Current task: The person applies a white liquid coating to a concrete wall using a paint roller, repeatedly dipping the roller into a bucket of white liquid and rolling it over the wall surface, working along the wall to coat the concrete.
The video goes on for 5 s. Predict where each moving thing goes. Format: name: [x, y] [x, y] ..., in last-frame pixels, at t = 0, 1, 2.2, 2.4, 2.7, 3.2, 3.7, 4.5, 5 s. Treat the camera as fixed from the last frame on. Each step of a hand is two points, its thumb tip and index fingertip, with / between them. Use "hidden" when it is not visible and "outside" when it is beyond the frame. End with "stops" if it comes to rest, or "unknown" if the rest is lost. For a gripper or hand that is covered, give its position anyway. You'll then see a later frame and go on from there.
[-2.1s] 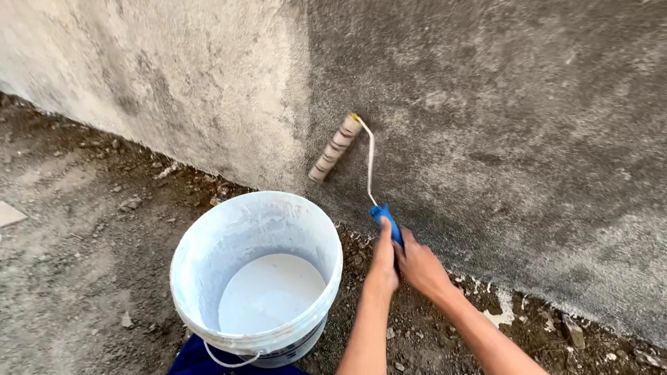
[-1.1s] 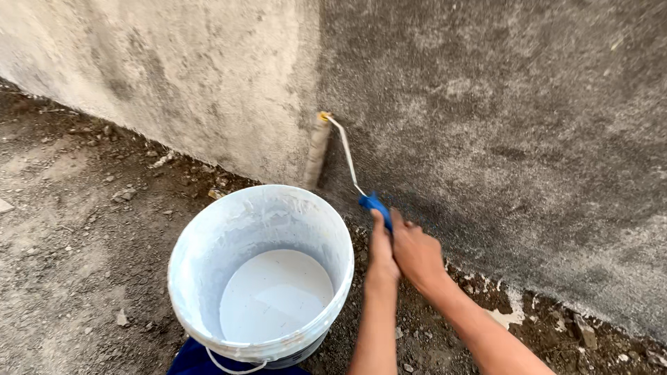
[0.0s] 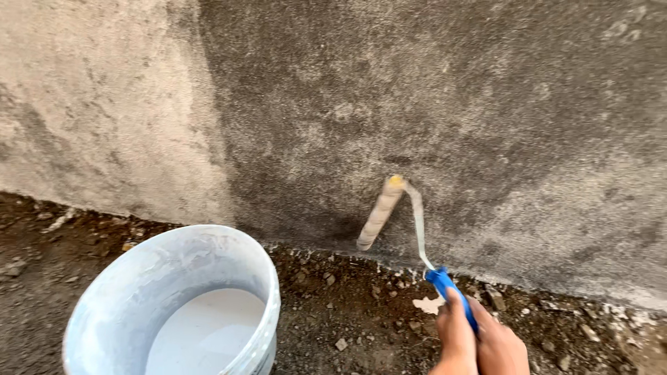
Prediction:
paint roller with blue handle: [419, 224] [462, 248] [464, 247] [466, 221] [469, 224] [480, 241] [489, 218] [522, 206] [498, 253]
left hand: [446, 278]/[464, 283] [461, 305]/[460, 317] [465, 314]/[470, 336] [462, 292]/[460, 311] [457, 287]/[449, 306] [475, 305]/[466, 324] [480, 295]/[464, 283] [506, 307]/[474, 266] [497, 330]/[477, 318]
right hand: [474, 326]/[471, 298] [468, 323]/[454, 310] [467, 339]/[456, 329] [459, 321]/[448, 315] [455, 314]/[437, 315] [471, 332]/[452, 331] [463, 304]/[450, 310] [494, 296]/[475, 303] [478, 328]/[466, 338]

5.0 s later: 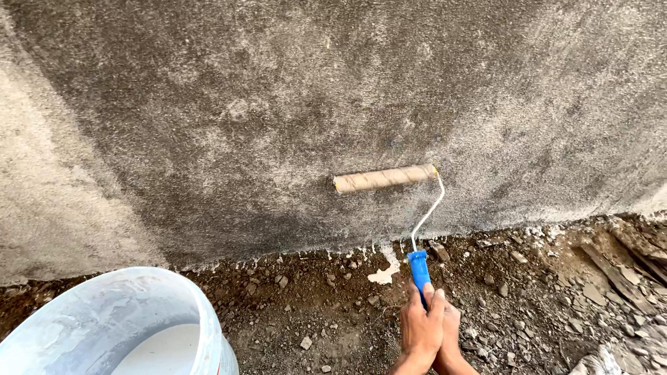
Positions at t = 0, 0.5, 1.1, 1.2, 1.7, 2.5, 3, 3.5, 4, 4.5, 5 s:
paint roller with blue handle: [429, 211] [430, 178] [429, 208] [434, 193] [425, 221] [428, 219] [422, 251] [417, 264] [441, 216] [428, 250] [450, 165]
left hand: [441, 284]/[424, 277] [426, 255]/[403, 239] [436, 273]/[432, 279] [437, 266]/[432, 263] [422, 277]/[430, 287] [428, 275]/[433, 287] [426, 295]/[434, 306] [424, 301]/[431, 315] [448, 280]/[447, 286] [447, 300]/[443, 309] [477, 276]/[438, 242]
right hand: [428, 285]/[421, 297] [416, 261]/[408, 273] [426, 290]/[414, 295] [429, 277]/[417, 287] [418, 295]/[409, 304] [421, 295]/[414, 305] [422, 319]/[413, 327] [420, 325]/[412, 331] [438, 296]/[428, 307] [431, 318]/[423, 326] [447, 251]/[440, 267]

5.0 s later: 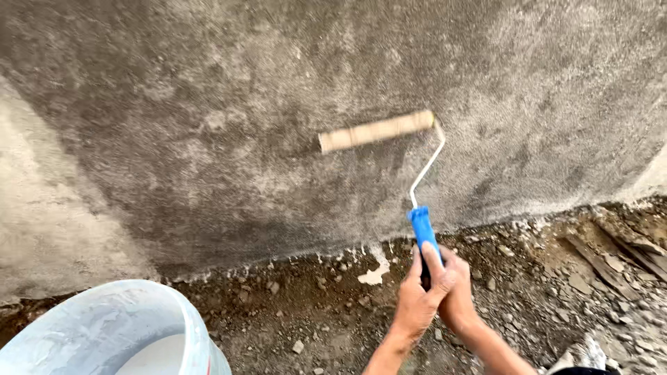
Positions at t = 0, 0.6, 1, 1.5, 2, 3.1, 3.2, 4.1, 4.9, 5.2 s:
paint roller with blue handle: [428, 165] [410, 178] [411, 177] [403, 106] [396, 203] [357, 163] [361, 177] [301, 126] [260, 116] [173, 94]
left hand: [457, 272]/[421, 240] [421, 260]/[415, 261] [430, 259]/[428, 257] [406, 238]/[381, 214] [410, 263]/[408, 270] [336, 240]/[353, 237] [344, 249]/[362, 246] [311, 221]/[333, 215] [282, 221]/[295, 199] [233, 225]/[234, 203]
right hand: [430, 249]/[424, 265] [401, 257]/[395, 265] [408, 254]/[406, 261] [390, 191]/[384, 212] [389, 270]/[386, 265] [344, 240]/[356, 250] [350, 253]/[363, 259] [321, 214]/[332, 220] [299, 207]/[310, 202] [208, 175]/[243, 180]

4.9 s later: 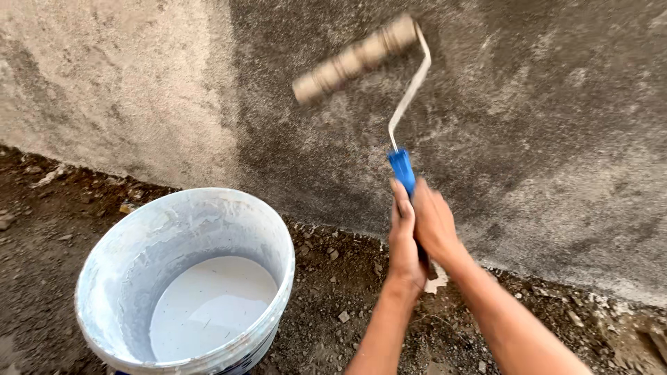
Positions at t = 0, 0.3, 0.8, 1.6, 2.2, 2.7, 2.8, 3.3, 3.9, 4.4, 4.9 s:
paint roller with blue handle: [411, 94] [351, 48] [391, 140] [325, 96] [370, 148] [270, 115] [281, 122] [379, 178] [287, 155] [368, 190] [350, 186]
left hand: [401, 198]/[406, 183] [359, 184]/[354, 166] [389, 207]/[407, 212] [321, 179]/[355, 162] [375, 199]/[416, 196] [285, 181]/[320, 158] [296, 185]/[331, 167] [401, 211]/[440, 217] [312, 187]/[340, 180] [398, 211]/[424, 219] [393, 213]/[414, 221]
right hand: [406, 192]/[414, 192] [345, 131]/[365, 148] [400, 222]/[403, 223] [345, 186]/[359, 186] [400, 223]/[415, 224] [309, 191]/[319, 188] [319, 197]/[329, 194] [423, 244]/[433, 244] [329, 210]/[341, 209] [418, 249]/[427, 253] [407, 240]/[417, 244]

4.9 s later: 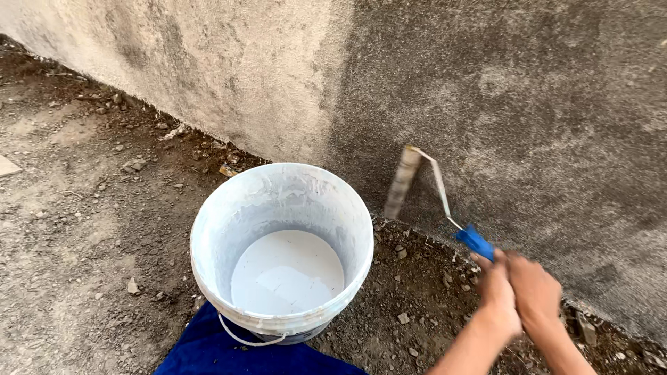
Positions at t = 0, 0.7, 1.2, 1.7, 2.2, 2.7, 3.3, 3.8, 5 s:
paint roller with blue handle: [441, 189] [473, 202] [513, 191] [451, 143] [544, 222] [467, 157] [501, 200] [524, 218] [512, 223]
left hand: [490, 227]/[514, 241] [533, 237]/[547, 254] [572, 260]/[570, 275] [475, 200]/[498, 217] [587, 277]/[596, 316] [493, 215]/[519, 237] [527, 248]/[542, 271] [552, 275]/[581, 314] [560, 271]/[585, 307]
right hand: [493, 259]/[504, 266] [533, 281]/[542, 282] [546, 288]/[554, 298] [471, 226]/[478, 228] [552, 310]/[569, 320] [499, 241]/[499, 236] [528, 286]/[534, 291] [549, 315]/[553, 310] [561, 319]/[566, 316]

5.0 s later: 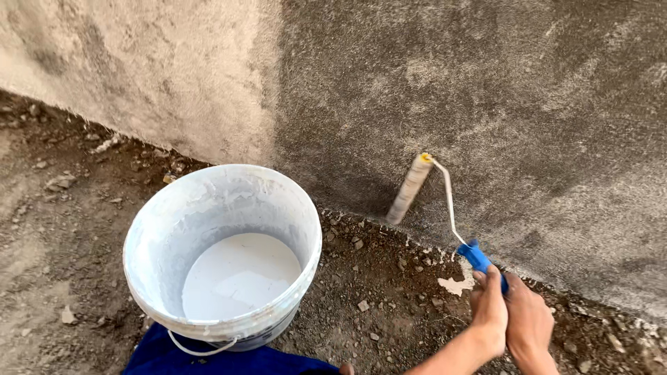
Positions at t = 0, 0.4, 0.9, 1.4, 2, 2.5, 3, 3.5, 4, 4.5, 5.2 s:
paint roller with blue handle: [450, 202] [367, 170] [440, 211] [525, 248] [527, 252] [552, 257] [585, 274] [597, 277] [666, 290] outside outside
white plastic paint bucket: [223, 256] [223, 256] [223, 256] [223, 256] [223, 256] [227, 255] [244, 256] [331, 261] [506, 336] [468, 325] [471, 320]
left hand: [488, 240]/[511, 269] [408, 201]/[433, 219] [481, 249]/[490, 272] [590, 327]/[579, 360] [242, 328]/[239, 318] [92, 287]/[110, 292] [257, 160]/[247, 178] [332, 170]/[332, 182] [483, 256]/[482, 268] [415, 240]/[400, 221] [469, 233]/[446, 213]
right hand: [499, 284]/[503, 280] [422, 233]/[428, 233] [490, 289]/[492, 289] [525, 341]/[528, 335] [523, 338]/[503, 352] [539, 341]/[520, 353] [567, 360]/[545, 369] [575, 360]/[550, 362] outside outside outside

